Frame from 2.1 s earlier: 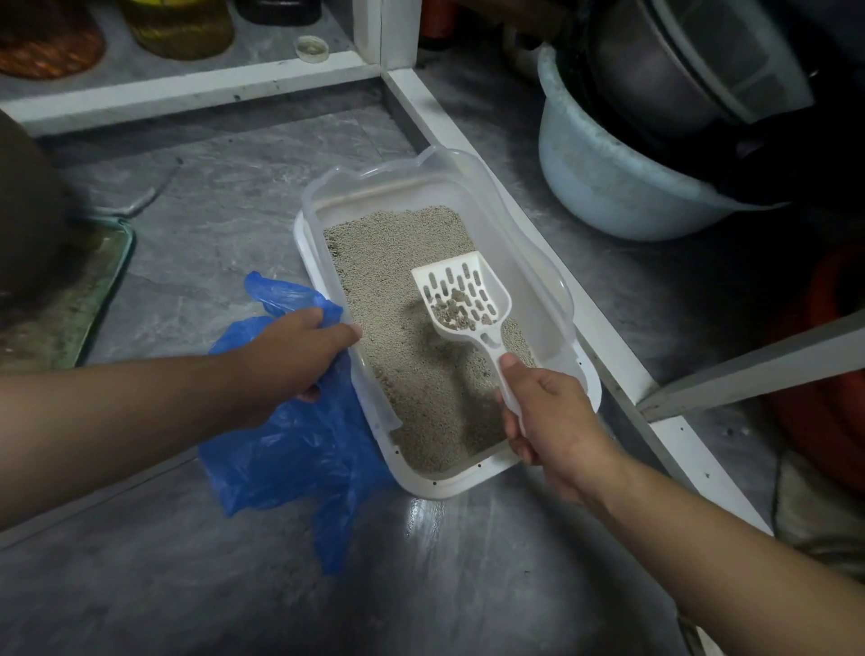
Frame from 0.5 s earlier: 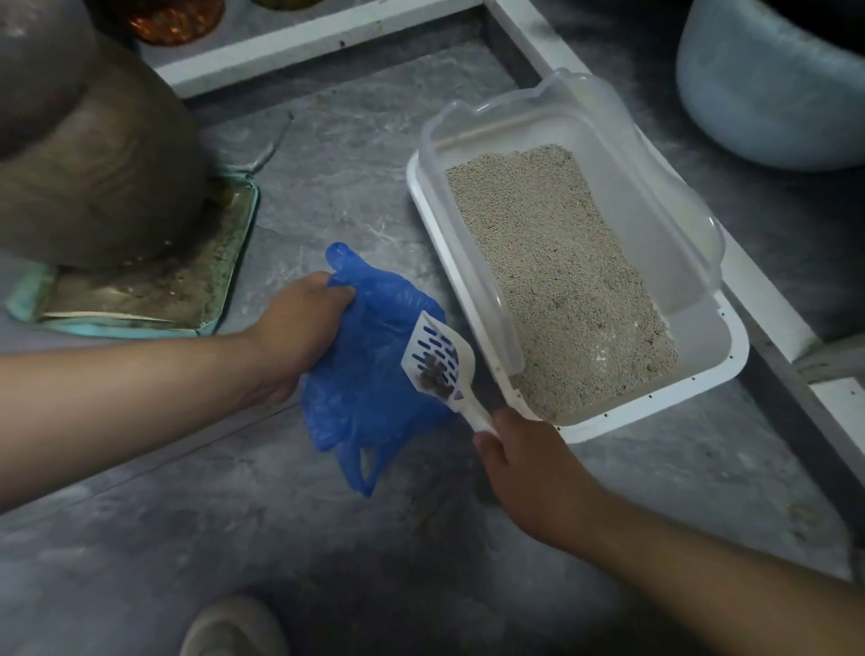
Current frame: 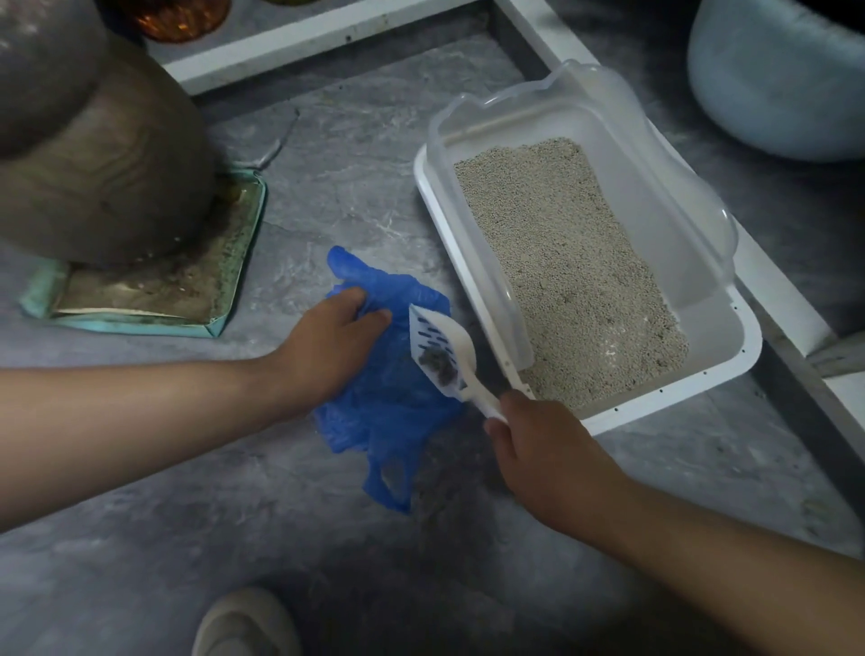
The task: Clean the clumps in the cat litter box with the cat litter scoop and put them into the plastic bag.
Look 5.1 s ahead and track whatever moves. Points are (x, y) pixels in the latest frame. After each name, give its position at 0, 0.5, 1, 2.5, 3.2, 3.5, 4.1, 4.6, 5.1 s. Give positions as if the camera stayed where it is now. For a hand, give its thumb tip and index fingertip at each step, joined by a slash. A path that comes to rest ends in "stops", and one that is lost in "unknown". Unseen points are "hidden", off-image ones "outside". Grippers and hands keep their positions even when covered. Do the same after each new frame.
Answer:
white slotted litter scoop: (456, 373) (452, 371) (459, 376) (691, 293) (612, 283) (680, 252) (660, 336) (572, 344) (526, 277)
blue plastic bag: (385, 379) (382, 382) (387, 384) (423, 368) (429, 362) (422, 356) stops
left hand: (381, 307)/(362, 324) (380, 312)/(361, 335) (377, 312)/(368, 330) (465, 259)/(453, 279) (498, 249)/(472, 295) (513, 255)/(472, 303) (496, 266)/(486, 287) (486, 268)/(470, 293) (488, 269)/(474, 291)
right hand: (484, 407)/(492, 411) (483, 404)/(489, 406) (504, 442)/(514, 438) (728, 293)/(742, 280) (663, 292)/(633, 279) (729, 256)/(738, 264) (708, 328)/(768, 350) (609, 370)/(603, 388) (551, 297)/(547, 317)

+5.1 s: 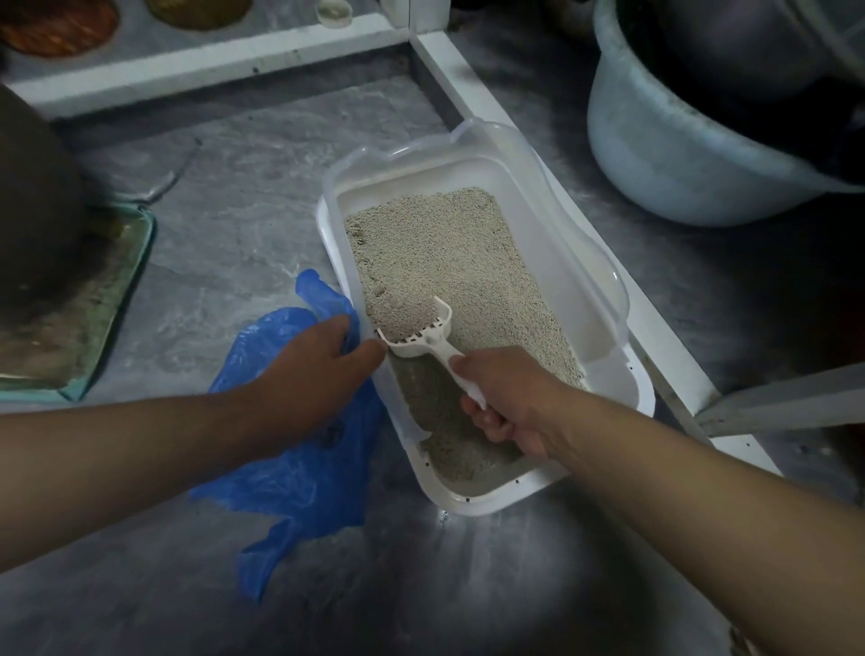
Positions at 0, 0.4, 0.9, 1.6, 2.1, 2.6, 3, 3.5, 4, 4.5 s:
white slotted litter scoop: (428, 338) (406, 294) (395, 278) (391, 269) (409, 277) (524, 322) (532, 336) (524, 356) (535, 349) (544, 345)
left hand: (380, 336)/(367, 358) (382, 338)/(376, 349) (381, 340)/(379, 347) (381, 340)/(379, 347) (376, 340)/(376, 346) (378, 341)/(378, 349) (377, 342)/(350, 366) (379, 340)/(361, 364) (381, 339)/(358, 365) (380, 339)/(354, 366)
right hand: (453, 360)/(451, 380) (422, 318)/(417, 336) (406, 308)/(400, 320) (399, 287)/(394, 321) (428, 301)/(416, 323) (551, 366)/(538, 391) (564, 379)/(557, 412) (559, 396)/(552, 433) (570, 395)/(560, 427) (577, 391)/(566, 419)

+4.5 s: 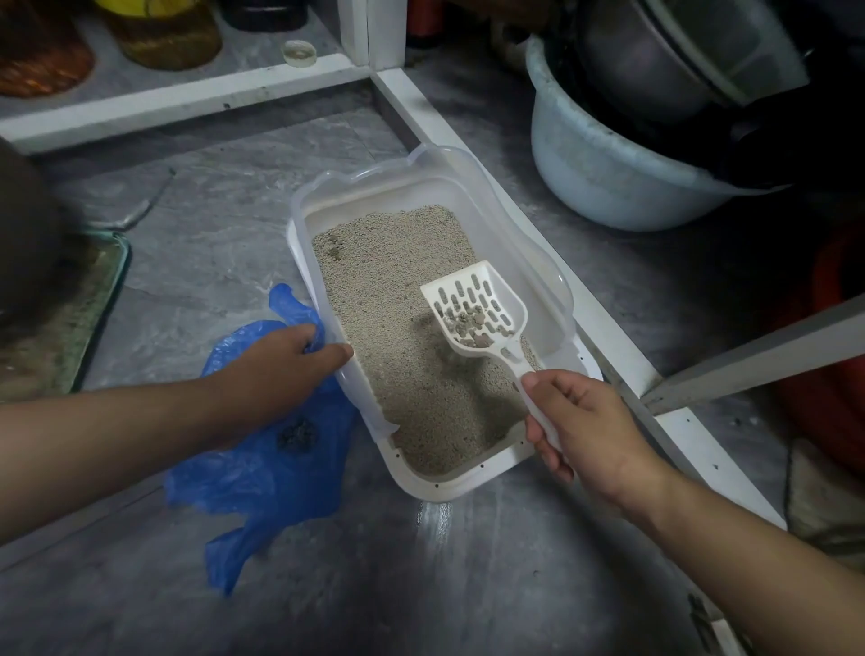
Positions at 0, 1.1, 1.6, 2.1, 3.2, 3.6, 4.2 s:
white slotted litter scoop: (496, 337) (486, 347) (357, 407) (309, 447) (320, 420) (335, 420) (455, 311)
blue plastic bag: (266, 438) (266, 436) (242, 440) (241, 439) (244, 443) (244, 435) (263, 434)
left hand: (348, 340)/(325, 367) (280, 322)/(289, 351) (226, 325)/(237, 352) (229, 343)/(241, 364) (238, 357)/(243, 377) (240, 337)/(250, 356) (291, 329)/(286, 353)
right hand: (526, 375)/(519, 402) (520, 387)/(515, 412) (415, 473)/(395, 461) (344, 490)/(345, 474) (363, 474)/(352, 439) (381, 466)/(367, 477) (514, 351)/(501, 370)

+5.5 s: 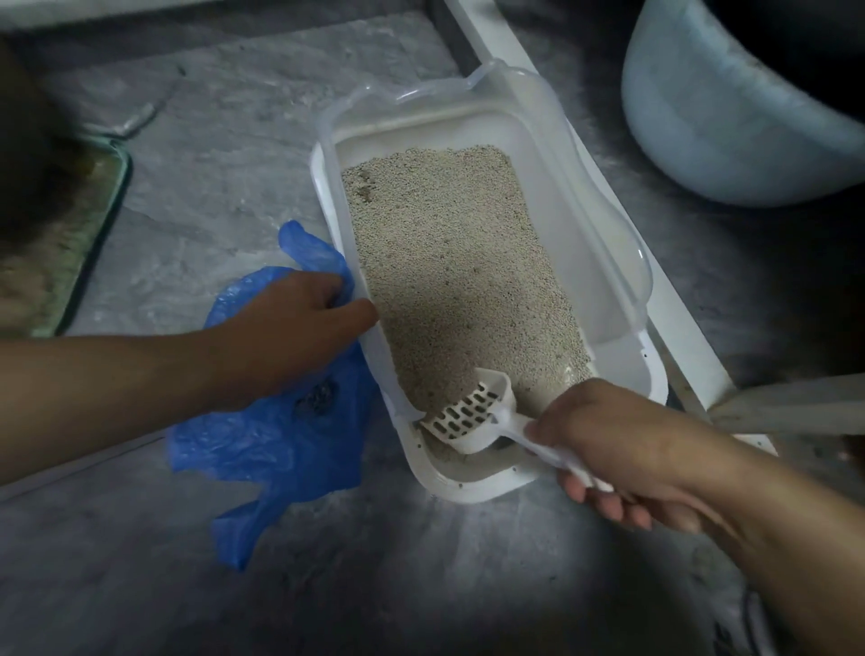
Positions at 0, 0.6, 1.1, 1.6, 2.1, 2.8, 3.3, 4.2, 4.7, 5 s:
white slotted litter scoop: (493, 419) (429, 299) (390, 232) (391, 219) (395, 222) (390, 227) (400, 226) (397, 216) (513, 275) (535, 318)
blue plastic bag: (284, 406) (273, 405) (267, 399) (264, 394) (270, 388) (268, 390) (266, 389) (265, 384) (273, 396) (274, 405)
left hand: (367, 302)/(327, 328) (373, 306)/(331, 323) (367, 309)/(326, 325) (370, 308)/(332, 327) (373, 307)/(343, 328) (371, 308)/(335, 330) (370, 307)/(338, 331) (367, 301)/(333, 326) (372, 300)/(329, 326) (396, 293)/(316, 319)
right hand: (535, 428)/(568, 478) (448, 311)/(449, 338) (400, 243)/(397, 276) (395, 241)/(387, 253) (403, 237)/(401, 275) (397, 244)/(391, 280) (402, 229)/(413, 258) (407, 240)/(408, 284) (536, 303)/(544, 359) (555, 355)/(563, 411)

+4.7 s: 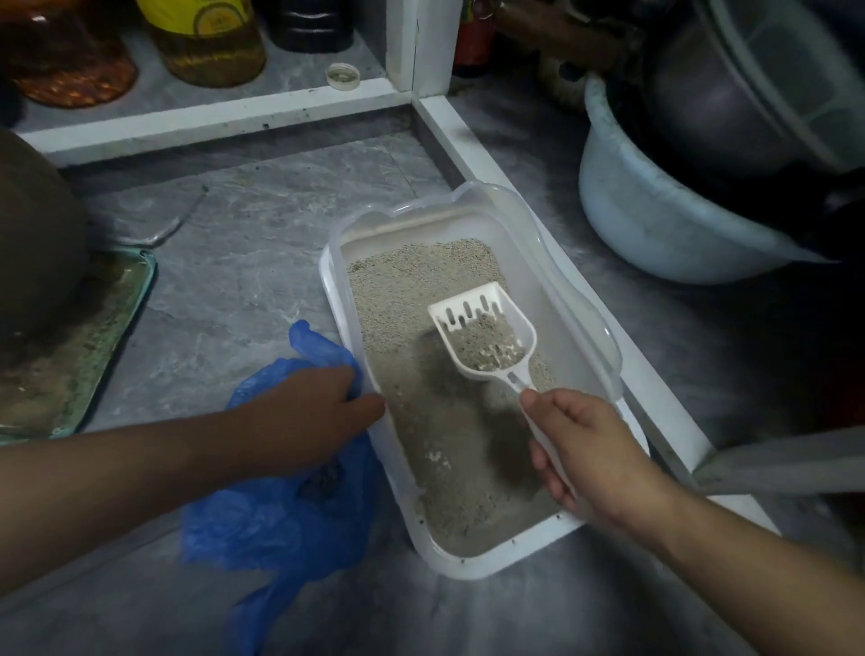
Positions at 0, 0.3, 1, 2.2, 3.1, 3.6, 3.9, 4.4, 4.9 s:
white slotted litter scoop: (501, 363) (518, 391) (529, 443) (545, 440) (378, 473) (361, 476) (344, 482) (334, 480) (347, 465)
blue plastic bag: (291, 487) (294, 497) (290, 502) (287, 509) (261, 515) stops
left hand: (379, 389)/(341, 416) (402, 387)/(330, 412) (358, 389)/(303, 422) (356, 386)/(314, 421) (287, 407)/(276, 427) (278, 400)/(268, 432) (283, 390)/(268, 417) (283, 395)/(270, 425) (285, 397)/(267, 426)
right hand: (524, 387)/(535, 437) (545, 433)/(557, 485) (565, 505)/(578, 551) (577, 504)/(587, 549) (398, 573)/(407, 577) (373, 566)/(380, 552) (364, 578)/(364, 549) (346, 567)/(347, 535) (372, 565)/(368, 538)

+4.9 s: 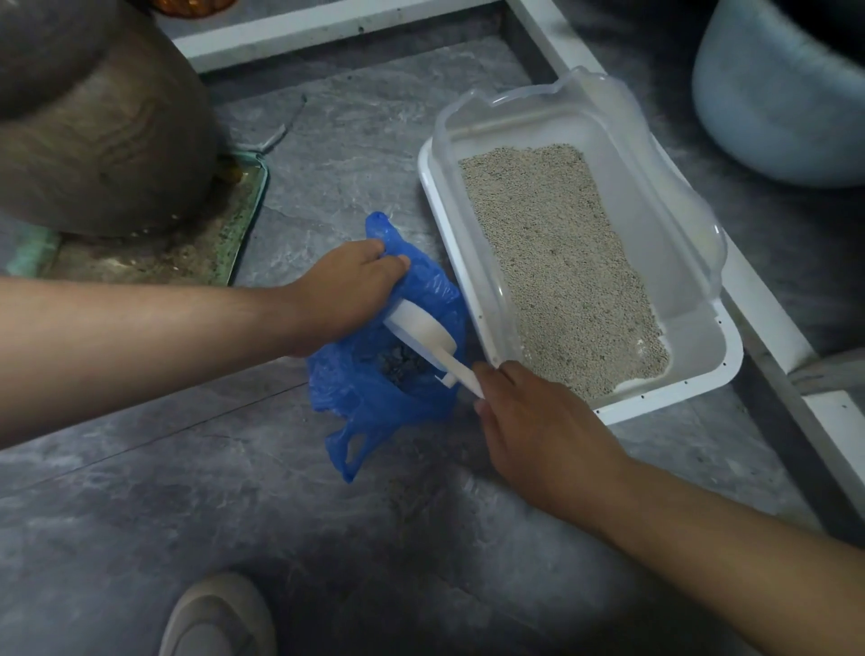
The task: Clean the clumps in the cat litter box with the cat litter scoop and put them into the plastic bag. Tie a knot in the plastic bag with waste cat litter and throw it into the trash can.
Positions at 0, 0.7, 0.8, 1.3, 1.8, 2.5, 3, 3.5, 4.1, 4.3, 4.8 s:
white slotted litter scoop: (438, 350) (648, 251) (662, 257) (606, 283) (583, 303) (580, 279) (580, 279) hidden hidden hidden hidden
blue plastic bag: (383, 352) (396, 347) (398, 346) (407, 345) (405, 345) (386, 323) hidden hidden hidden hidden hidden
left hand: (407, 256)/(390, 284) (429, 241)/(405, 265) (441, 244)/(406, 266) (479, 241)/(425, 264) (473, 249)/(422, 271) (406, 239)/(392, 261) unknown
right hand: (479, 401)/(473, 385) (707, 291)/(691, 305) (717, 295)/(698, 293) (656, 294)/(645, 313) (621, 307)/(613, 335) (548, 292)/(552, 283) outside unknown

